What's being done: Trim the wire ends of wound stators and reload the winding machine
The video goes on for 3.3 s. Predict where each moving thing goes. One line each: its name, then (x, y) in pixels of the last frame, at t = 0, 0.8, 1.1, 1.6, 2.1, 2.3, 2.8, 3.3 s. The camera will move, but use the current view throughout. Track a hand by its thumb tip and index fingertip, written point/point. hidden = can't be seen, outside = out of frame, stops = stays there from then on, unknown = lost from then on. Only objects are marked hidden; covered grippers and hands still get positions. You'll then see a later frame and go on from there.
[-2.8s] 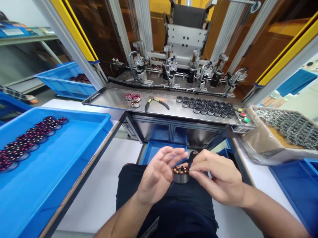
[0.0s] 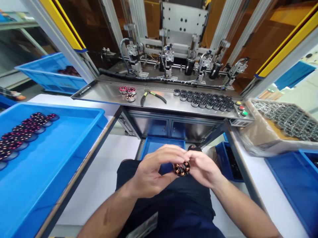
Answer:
copper-wound stator: (181, 168) (175, 160) (177, 161) (178, 157) (173, 159) (173, 162) (172, 169) (165, 160)
left hand: (181, 175)/(186, 162) (172, 165)/(180, 152) (175, 169)/(181, 152) (174, 159)/(180, 150) (168, 162)/(177, 153) (169, 165)/(178, 153) (170, 172)/(178, 165) (168, 170)/(167, 154)
right hand: (196, 162)/(184, 161) (182, 173)/(189, 160) (187, 176)/(192, 167) (179, 165)/(187, 165) (183, 159)/(187, 155) (177, 161)/(183, 167) (183, 168)/(185, 160) (174, 176)/(175, 163)

